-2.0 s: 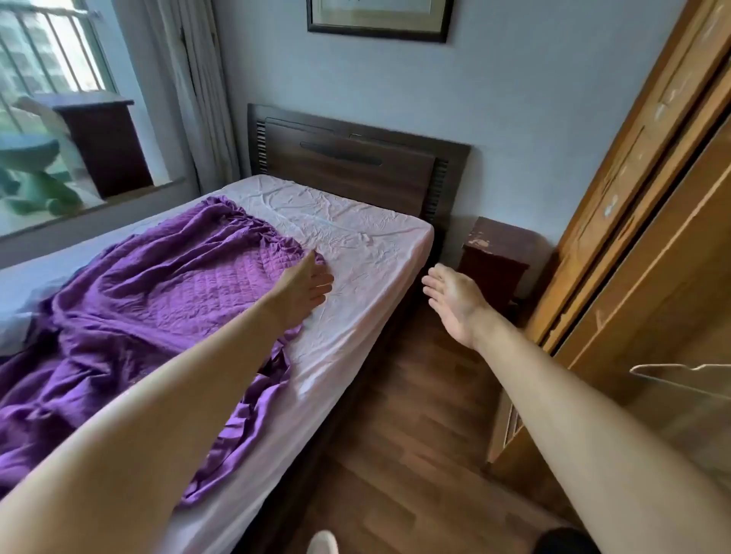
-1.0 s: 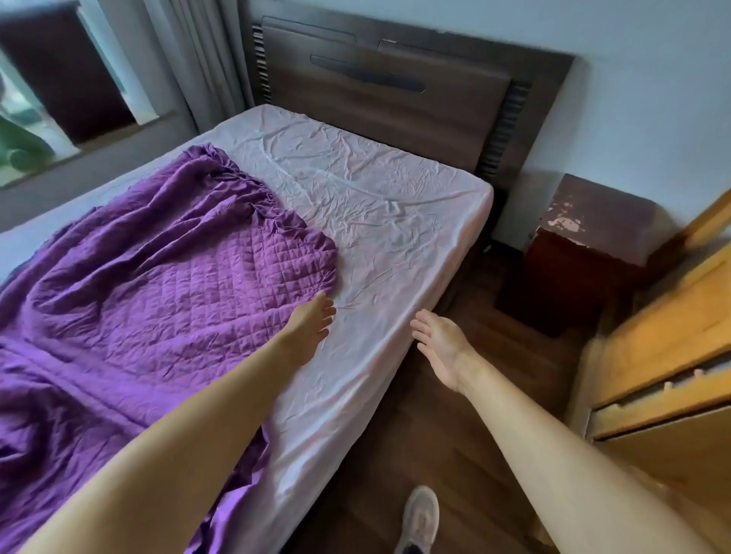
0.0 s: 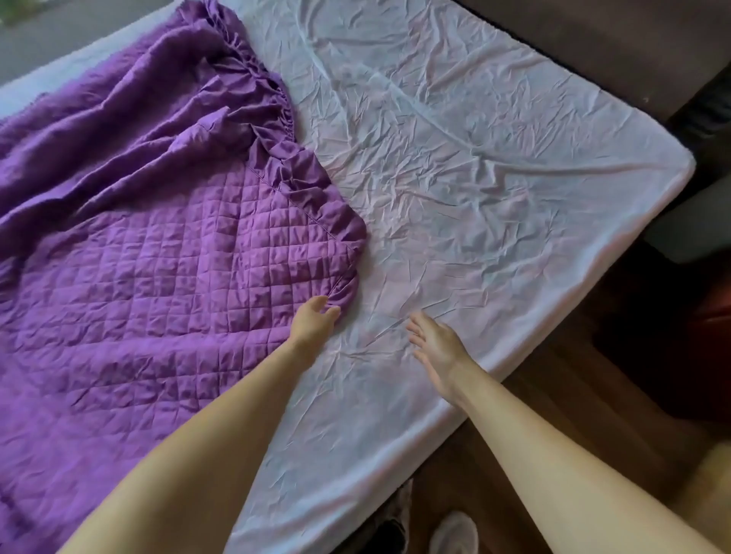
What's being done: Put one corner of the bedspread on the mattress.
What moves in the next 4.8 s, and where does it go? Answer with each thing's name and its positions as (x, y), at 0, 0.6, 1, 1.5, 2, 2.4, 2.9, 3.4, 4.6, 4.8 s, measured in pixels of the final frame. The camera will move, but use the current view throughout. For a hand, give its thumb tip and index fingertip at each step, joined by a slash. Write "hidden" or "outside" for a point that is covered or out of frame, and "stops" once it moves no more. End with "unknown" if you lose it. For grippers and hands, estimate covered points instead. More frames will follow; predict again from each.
purple quilted bedspread: (143, 274) (206, 260) (262, 240) (279, 220) (239, 218) (252, 196) (256, 195) (228, 199) (210, 209) (209, 207)
left hand: (337, 309)/(339, 306) (345, 281)/(343, 283) (419, 290)/(420, 289) (430, 219)/(405, 225) (368, 265)/(372, 254) (382, 239)/(419, 223) (366, 258)/(370, 258) (333, 267)/(359, 248) (331, 275)/(335, 277) (352, 250)/(356, 249)
right hand: (414, 313)/(405, 318) (412, 306)/(402, 302) (426, 256)/(419, 269) (427, 283)/(412, 270) (400, 275)/(408, 263) (421, 271)/(421, 278) (403, 295)/(404, 290) (383, 308)/(384, 290) (376, 304)/(371, 290) (366, 279)/(368, 259)

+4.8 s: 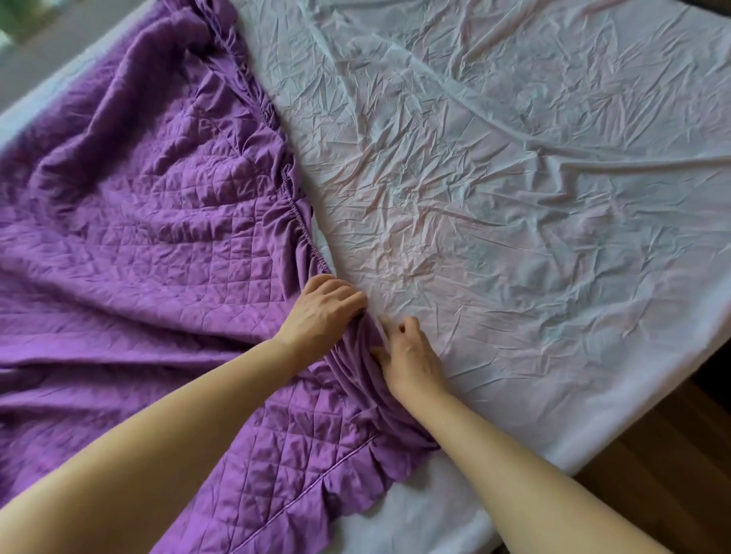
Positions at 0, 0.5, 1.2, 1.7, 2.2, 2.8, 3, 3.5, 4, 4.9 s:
purple quilted bedspread: (154, 274) (209, 237) (376, 212) (463, 160) (636, 252) (720, 219) outside outside outside outside
left hand: (355, 307)/(359, 308) (452, 267)/(465, 264) (631, 198)/(641, 211) outside/(729, 206) outside outside outside outside outside outside
right hand: (375, 343)/(379, 313) (521, 305)/(517, 316) (688, 290)/(681, 291) outside outside outside outside outside outside outside

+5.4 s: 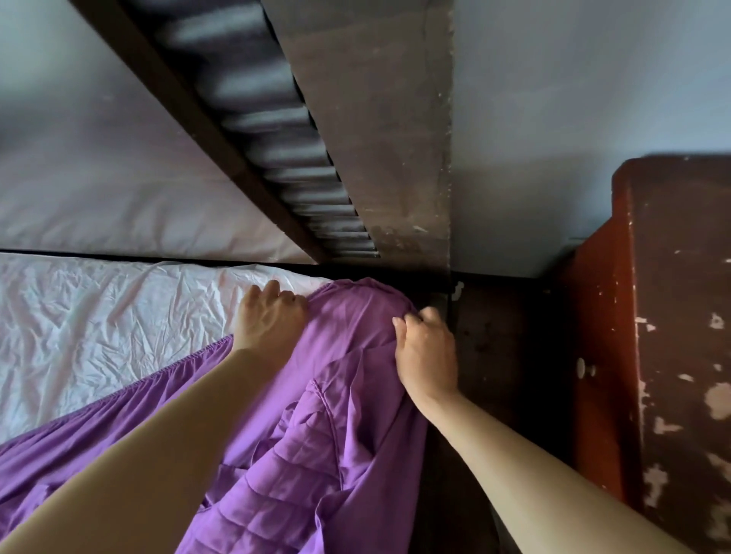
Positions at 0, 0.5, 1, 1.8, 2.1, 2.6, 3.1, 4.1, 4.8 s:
purple quilted bedspread: (291, 457) (301, 446) (252, 487) (214, 521) (210, 511) (215, 471) (205, 485) (270, 462) (284, 459)
left hand: (294, 315)/(290, 319) (283, 286)/(297, 271) (255, 353)/(269, 332) (210, 364)/(212, 348) (185, 336)/(195, 329) (178, 302)/(192, 284) (218, 321)/(238, 282) (261, 303)/(247, 284) (340, 317)/(344, 314)
right hand: (398, 321)/(404, 333) (440, 319)/(436, 325) (424, 314)/(431, 318) (378, 339)/(377, 321) (384, 317)/(381, 318) (370, 286)/(365, 290) (340, 317)/(356, 300) (394, 296)/(405, 293) (451, 384)/(452, 383)

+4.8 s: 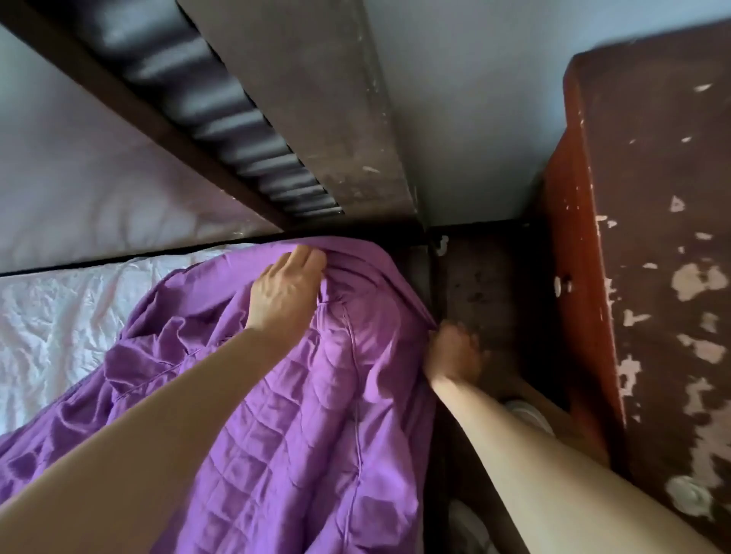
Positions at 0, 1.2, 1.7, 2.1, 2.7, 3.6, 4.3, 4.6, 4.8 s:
purple quilted bedspread: (280, 423) (312, 404) (336, 406) (353, 389) (332, 382) (270, 430) (263, 449) (182, 492) (159, 511)
left hand: (312, 277)/(315, 274) (399, 271)/(401, 268) (417, 242)/(422, 244) (408, 256)/(407, 254) (402, 266)/(407, 266) (288, 289)/(297, 268) (281, 289)/(285, 282) (147, 376)/(152, 337) (92, 411)/(97, 371)
right hand: (437, 328)/(440, 328) (426, 315)/(429, 311) (426, 321)/(412, 307) (428, 306)/(417, 296) (413, 312)/(404, 299) (365, 296)/(376, 277) (356, 263)/(356, 257) (258, 301)/(243, 292) (195, 339)/(169, 335)

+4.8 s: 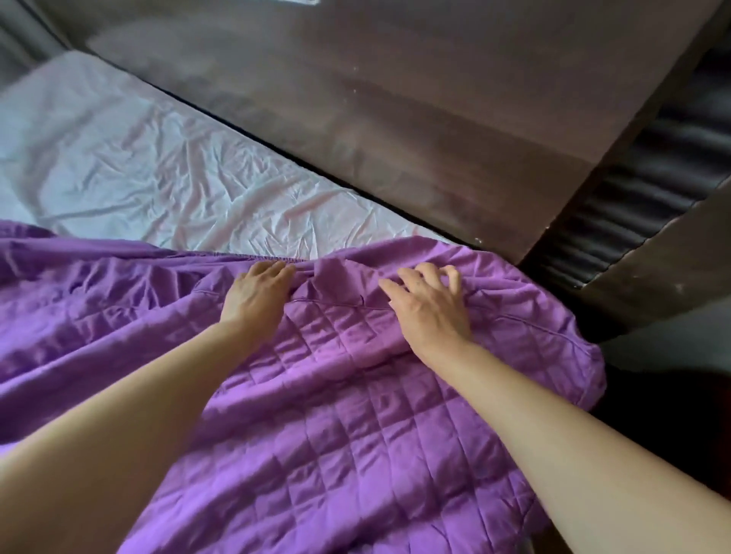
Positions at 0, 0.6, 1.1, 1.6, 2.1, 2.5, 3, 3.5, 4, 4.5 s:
purple quilted bedspread: (286, 417) (266, 379) (298, 333) (288, 336) (300, 332) (299, 345) (249, 397) outside outside outside
left hand: (275, 291)/(295, 262) (233, 274)/(242, 268) (263, 206)/(263, 182) (269, 208)/(267, 168) (299, 215)/(294, 195) (324, 277)/(326, 247) (361, 485)/(363, 437) outside outside outside
right hand: (406, 300)/(391, 283) (352, 284)/(348, 284) (354, 211)/(354, 221) (346, 215)/(344, 200) (347, 223)/(335, 198) (391, 283)/(368, 246) (462, 432)/(460, 377) outside outside outside

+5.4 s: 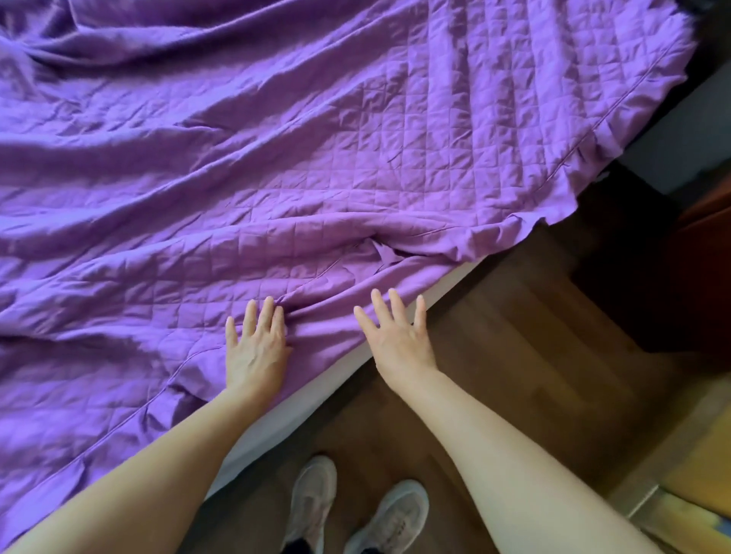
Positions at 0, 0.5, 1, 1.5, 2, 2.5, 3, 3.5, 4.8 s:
purple quilted bedspread: (246, 183) (208, 223) (176, 244) (174, 259) (131, 276) (125, 302) outside outside outside
left hand: (287, 341)/(277, 303) (261, 416)/(266, 414) (263, 453)/(264, 446) (237, 452)/(254, 421) (229, 503)/(248, 477) (191, 464)/(211, 425) outside outside outside
right hand: (386, 338)/(359, 296) (374, 395)/(367, 399) (375, 432)/(360, 426) (321, 425)/(295, 379) (303, 455)/(303, 450) (277, 462)/(247, 412) outside/(110, 531) outside outside

